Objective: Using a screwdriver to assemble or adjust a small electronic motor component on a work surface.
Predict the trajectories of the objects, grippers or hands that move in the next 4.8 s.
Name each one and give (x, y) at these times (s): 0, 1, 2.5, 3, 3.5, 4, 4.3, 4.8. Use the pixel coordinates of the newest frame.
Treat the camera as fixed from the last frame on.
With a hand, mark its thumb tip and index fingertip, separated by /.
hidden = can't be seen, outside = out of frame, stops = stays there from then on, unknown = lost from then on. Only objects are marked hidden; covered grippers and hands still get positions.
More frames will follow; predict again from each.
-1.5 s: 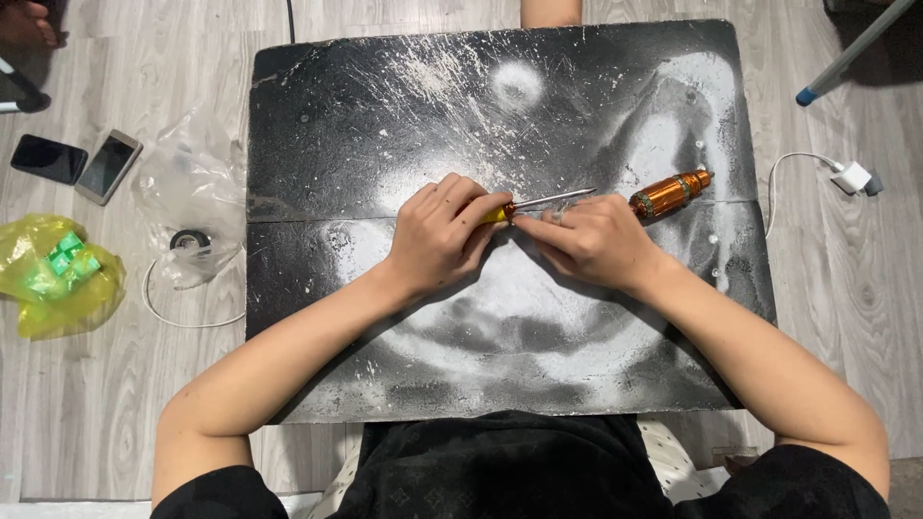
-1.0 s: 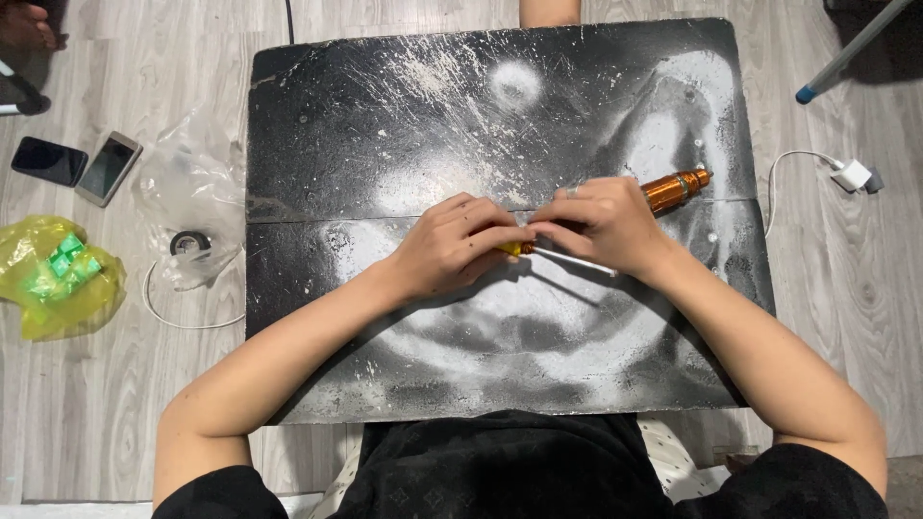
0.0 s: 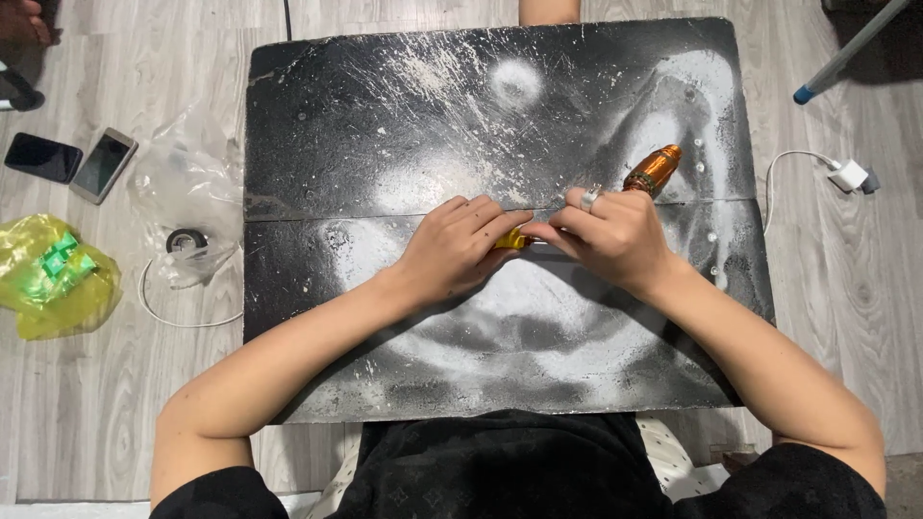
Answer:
yellow and red handled screwdriver: (522, 239) (518, 225) (520, 242) (516, 229) (512, 222) (504, 220) (504, 219) (504, 209)
orange metallic motor component: (652, 173) (648, 175) (648, 172) (647, 177) (647, 177) (646, 178) (637, 177) (600, 169)
left hand: (521, 245)/(527, 213) (514, 228)/(513, 216) (514, 252)/(515, 234) (516, 233)/(517, 212) (512, 226)/(511, 209) (519, 226)/(515, 214) (511, 213)/(512, 211) (501, 210)/(510, 194)
right hand: (538, 220)/(559, 228) (544, 234)/(540, 234) (538, 224)/(537, 224) (533, 227)/(534, 226) (536, 233)/(531, 229) (547, 224)/(540, 222) (543, 226)/(535, 223) (528, 238)/(510, 221)

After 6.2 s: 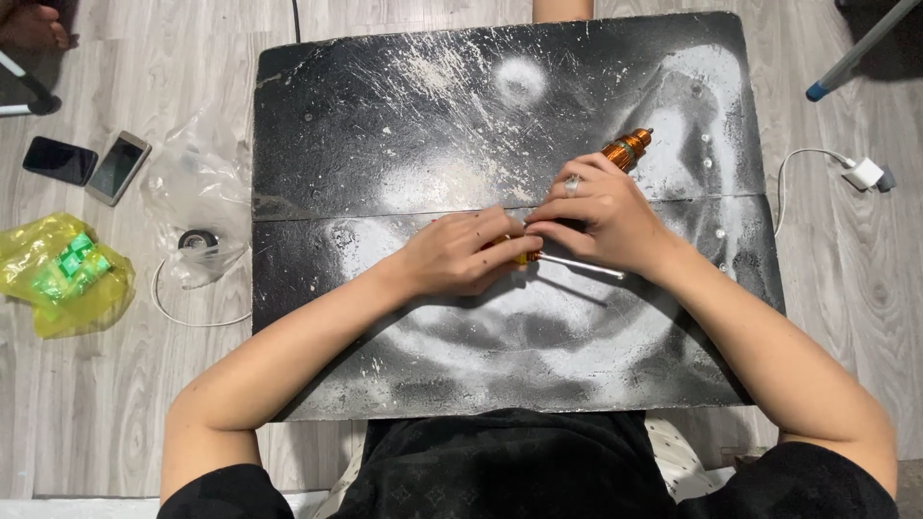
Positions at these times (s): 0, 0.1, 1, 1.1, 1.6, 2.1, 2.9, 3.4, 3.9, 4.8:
yellow and red handled screwdriver: (529, 255) (530, 258) (527, 244) (524, 242) (516, 227) (502, 191) (523, 243) (524, 267) (524, 262) (524, 254)
orange metallic motor component: (620, 156) (619, 155) (617, 154) (616, 153) (569, 153) (534, 171) (531, 175) (524, 188) (518, 217) (522, 214)
left hand: (524, 257)/(537, 238) (525, 263)/(537, 244) (528, 250)/(529, 219) (525, 248)/(531, 206) (518, 233)/(521, 226) (497, 198)/(512, 196) (516, 248)/(523, 233) (521, 271)/(525, 255) (525, 272)/(529, 242) (523, 262)/(523, 252)
right hand: (529, 222)/(534, 217) (526, 223)/(543, 217) (531, 221)/(576, 231) (531, 224)/(575, 234) (533, 228)/(577, 237) (548, 203)/(565, 215) (532, 223)/(543, 236) (532, 231)/(558, 232) (541, 239)/(562, 245) (545, 246)/(571, 243)

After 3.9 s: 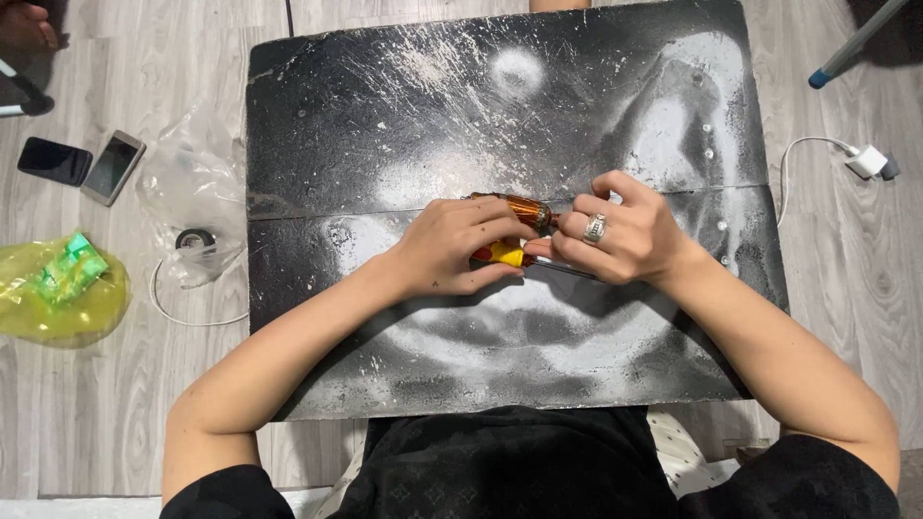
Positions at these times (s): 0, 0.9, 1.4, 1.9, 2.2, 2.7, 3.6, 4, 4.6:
yellow and red handled screwdriver: (524, 257) (524, 248) (516, 234) (508, 210) (508, 207) (506, 202) (501, 211) (519, 252) (516, 241)
orange metallic motor component: (516, 211) (520, 207) (523, 205) (521, 177) (526, 170) (528, 168) (519, 178) stops
left hand: (525, 266)/(529, 235) (523, 256)/(523, 246) (519, 243)/(511, 237) (515, 218)/(512, 213) (514, 213)/(513, 206) (512, 209)/(513, 204) (504, 214)/(506, 215) (516, 256)/(518, 250) (512, 241)/(516, 241)
right hand: (541, 233)/(562, 238) (545, 240)/(572, 236) (561, 234)/(562, 234) (562, 219)/(574, 211) (561, 212)/(578, 207) (563, 198)/(588, 205) (531, 233)/(532, 231) (536, 221)/(537, 227) (535, 242)/(540, 242)

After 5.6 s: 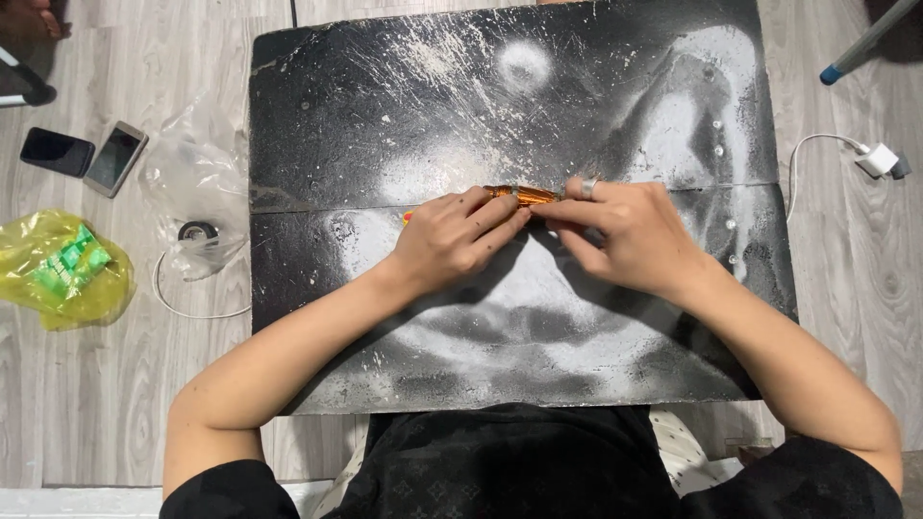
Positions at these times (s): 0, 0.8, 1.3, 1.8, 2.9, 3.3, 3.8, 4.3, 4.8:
yellow and red handled screwdriver: (502, 215) (493, 208) (501, 199) (499, 201) (519, 201) (518, 215) (518, 195) (521, 204) (522, 207)
orange metallic motor component: (522, 196) (538, 251) (546, 287) stops
left hand: (511, 223)/(518, 211) (503, 209)/(506, 206) (505, 212)/(504, 188) (502, 223)/(502, 187) (511, 210)/(522, 184) (518, 226)/(513, 194) (510, 206)/(518, 182) (514, 215)/(514, 190) (515, 215)/(522, 190)
right hand: (561, 225)/(545, 212) (549, 226)/(536, 221) (547, 232)/(513, 218) (549, 228)/(514, 217) (547, 211)/(531, 207) (535, 219)/(527, 216) (538, 213)/(530, 209) (538, 216)/(529, 198) (532, 214)/(517, 184)

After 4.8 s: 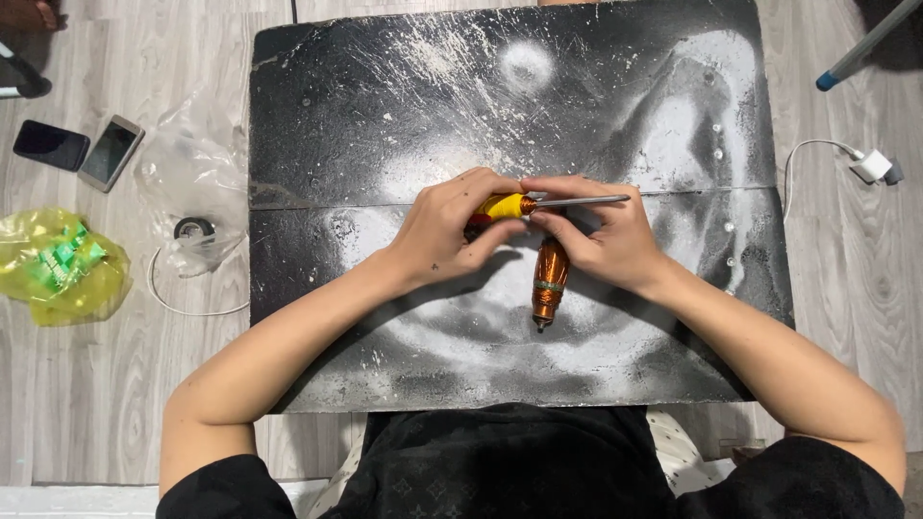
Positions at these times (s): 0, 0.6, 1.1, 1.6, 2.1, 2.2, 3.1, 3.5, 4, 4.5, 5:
orange metallic motor component: (549, 283) (549, 283) (550, 284) (566, 277) (593, 266) (594, 266) hidden hidden hidden (601, 174) (606, 176)
right hand: (534, 213)/(520, 183) (538, 210)/(528, 190) (530, 215)/(526, 195) (529, 221)/(529, 206) stops

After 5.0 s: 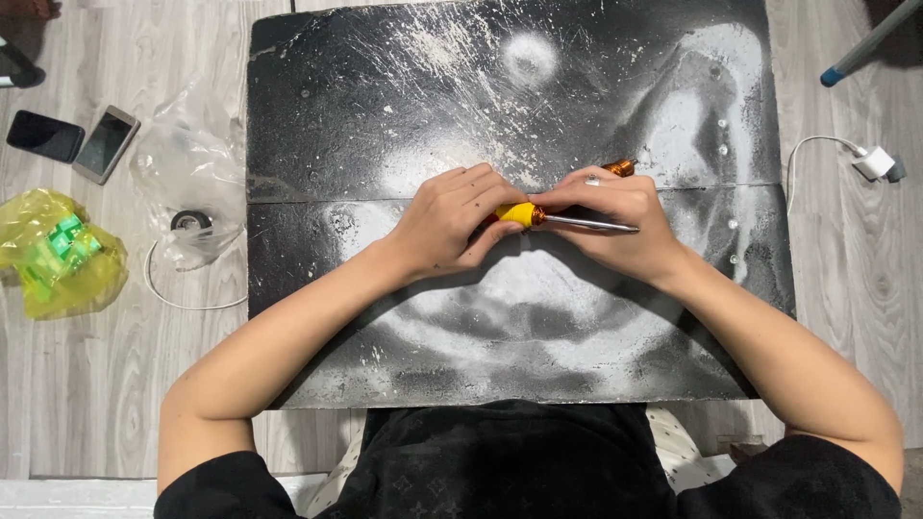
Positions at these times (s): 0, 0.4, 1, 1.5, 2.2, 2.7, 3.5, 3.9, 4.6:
left hand: (522, 220)/(523, 201) (517, 222)/(511, 198) (524, 223)/(520, 195) (523, 215)/(521, 194) (525, 230)/(516, 197) (519, 221)/(519, 203) (520, 222)/(522, 204) (525, 241)/(513, 213) (519, 220)/(514, 211)
right hand: (537, 217)/(533, 201) (538, 218)/(530, 201) (541, 216)/(531, 197) (541, 218)/(531, 196) (539, 227)/(527, 203) (540, 228)/(532, 211) (539, 228)/(534, 204) (535, 236)/(527, 213) (534, 234)/(527, 211)

